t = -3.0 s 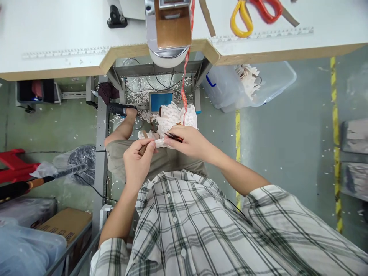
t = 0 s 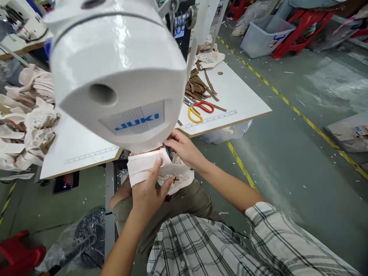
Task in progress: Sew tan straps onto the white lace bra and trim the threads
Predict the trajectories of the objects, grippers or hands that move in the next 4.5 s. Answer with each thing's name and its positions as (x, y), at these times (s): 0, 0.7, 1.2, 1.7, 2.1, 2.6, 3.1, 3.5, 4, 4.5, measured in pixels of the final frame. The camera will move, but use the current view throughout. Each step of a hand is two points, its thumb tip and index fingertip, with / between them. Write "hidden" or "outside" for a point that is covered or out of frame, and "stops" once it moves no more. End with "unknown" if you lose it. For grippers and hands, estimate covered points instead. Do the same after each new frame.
white lace bra with tan straps: (147, 166) (143, 165) (142, 166) (140, 166) (141, 165) (141, 164) (142, 164) (150, 164) (170, 178) (178, 180)
left hand: (168, 177)/(160, 158) (164, 172)/(154, 154) (165, 171)/(154, 154) (164, 170)/(153, 154) (165, 172)/(154, 154) (162, 173)/(152, 155) (160, 171)/(149, 156) (164, 176)/(141, 157) (192, 208)/(170, 181) (178, 199)/(183, 195)
right hand: (163, 141)/(162, 140) (158, 134)/(156, 134) unknown

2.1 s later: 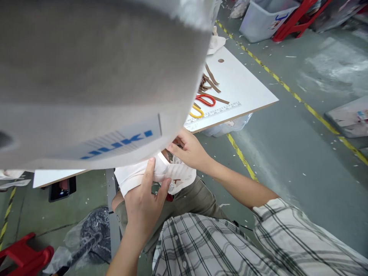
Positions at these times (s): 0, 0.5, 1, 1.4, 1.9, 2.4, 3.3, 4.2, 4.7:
white lace bra with tan straps: (138, 173) (138, 173) (138, 172) (148, 171) (171, 186) (180, 186) (173, 196) (177, 185) (159, 187)
left hand: (165, 178)/(152, 160) (162, 179)/(149, 161) (159, 177)/(146, 161) (165, 182)/(138, 164) (197, 216)/(171, 189) (181, 207)/(187, 203) (171, 207)/(177, 218) (170, 195)/(169, 209) (155, 197)/(155, 198)
right hand: (165, 144)/(164, 141) (165, 169)/(161, 160) (166, 171)/(160, 159) (168, 176)/(167, 165) (177, 174)/(171, 175) (187, 207)/(191, 206) (185, 202)/(188, 207) (183, 174)/(178, 163) (195, 106)/(210, 111)

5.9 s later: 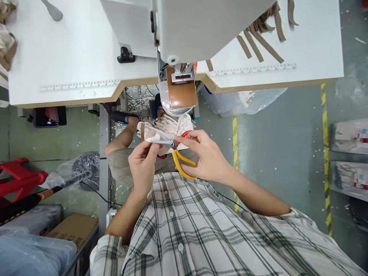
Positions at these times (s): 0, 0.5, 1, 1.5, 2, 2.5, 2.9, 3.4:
scissors with red and yellow handles: (180, 150) (178, 149) (180, 149) (179, 150) (201, 138) (232, 100) (181, 152) (178, 151)
left hand: (158, 143)/(158, 141) (157, 144)/(156, 143) (160, 143)/(158, 143) (163, 145)/(163, 145) (152, 141)/(150, 145) (147, 142)/(147, 145) (155, 141)/(154, 141) (155, 140)/(154, 141)
right hand: (181, 163)/(174, 139) (174, 154)/(169, 135) (175, 154)/(171, 135) (175, 156)/(171, 136) (198, 142)/(196, 127) (224, 108)/(226, 88) (178, 156)/(173, 138) (176, 155)/(171, 136)

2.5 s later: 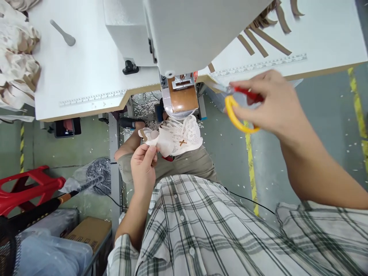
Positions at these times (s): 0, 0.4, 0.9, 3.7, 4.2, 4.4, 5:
white lace bra with tan straps: (158, 141) (162, 137) (161, 136) (157, 157) (169, 188) (169, 185) (172, 166)
black thread snips on red cord: hidden hidden hidden (249, 131) (178, 200) (176, 197) (175, 178)
scissors with red and yellow handles: (237, 100) (188, 154) (185, 153) (236, 47) (236, 47) (236, 47) hidden
left hand: (154, 146)/(154, 149) (161, 145)/(160, 145) (161, 144)/(160, 145) (155, 161)/(158, 159) (169, 196)/(170, 192) (171, 194)/(172, 191) (169, 179)/(170, 177)
right hand: (229, 109)/(229, 88) (185, 159)/(179, 141) (183, 158)/(177, 139) (236, 136)/(226, 139) (182, 203)/(176, 203) (179, 198)/(179, 202) (174, 173)/(174, 183)

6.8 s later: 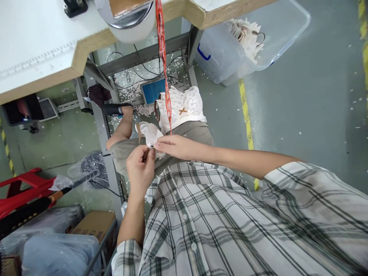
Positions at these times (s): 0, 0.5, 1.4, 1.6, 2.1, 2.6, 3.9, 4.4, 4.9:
white lace bra with tan straps: (151, 135) (152, 136) (153, 134) (154, 134) (154, 134) (154, 133) (154, 134) (145, 133) (138, 136)
black thread snips on red cord: (155, 147) (156, 150) (158, 148) (159, 148) (157, 147) (159, 148) (207, 58) hidden hidden
scissors with red and yellow handles: outside outside outside outside outside outside outside outside (266, 96)
left hand: (153, 150)/(153, 153) (154, 152)/(156, 152) (155, 149)/(156, 152) (157, 149)/(157, 153) (157, 149)/(157, 153) (154, 149)/(157, 149) (149, 143)/(150, 144) (142, 138)/(146, 139) (140, 142)/(141, 139)
right hand: (152, 145)/(165, 151) (153, 148)/(165, 154) (156, 146)/(165, 153) (156, 146)/(165, 153) (154, 145)/(165, 152) (155, 146)/(167, 154) (204, 52)/(200, 56) outside (271, 127)/(224, 110)

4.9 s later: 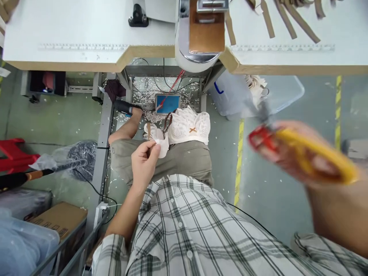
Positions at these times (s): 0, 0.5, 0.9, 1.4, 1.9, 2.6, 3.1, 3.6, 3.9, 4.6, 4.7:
white lace bra with tan straps: (158, 140) (164, 138) (166, 137) (167, 137) (170, 140) (169, 141) (168, 144) stops
scissors with red and yellow handles: (282, 142) (194, 169) (196, 166) (198, 166) (198, 168) (194, 172) (195, 171) (198, 171) (198, 171) (192, 174) (192, 174)
left hand: (158, 146)/(159, 143) (161, 148)/(162, 145) (162, 148)/(162, 145) (164, 147)/(164, 144) (166, 150)/(165, 151) (165, 154)/(167, 153) (164, 155)/(165, 154) (166, 154)/(167, 152) (167, 155)/(167, 153) (165, 157)/(167, 157) (164, 157)/(166, 157)
right hand: (289, 169)/(246, 142) (198, 176)/(186, 165) (201, 172)/(187, 165) (203, 168)/(188, 165) (203, 172)/(187, 165) (193, 179)/(185, 171) (196, 179)/(187, 170) (201, 177)/(189, 171) (198, 176)/(188, 171) (189, 181)/(184, 172) (188, 181)/(183, 172)

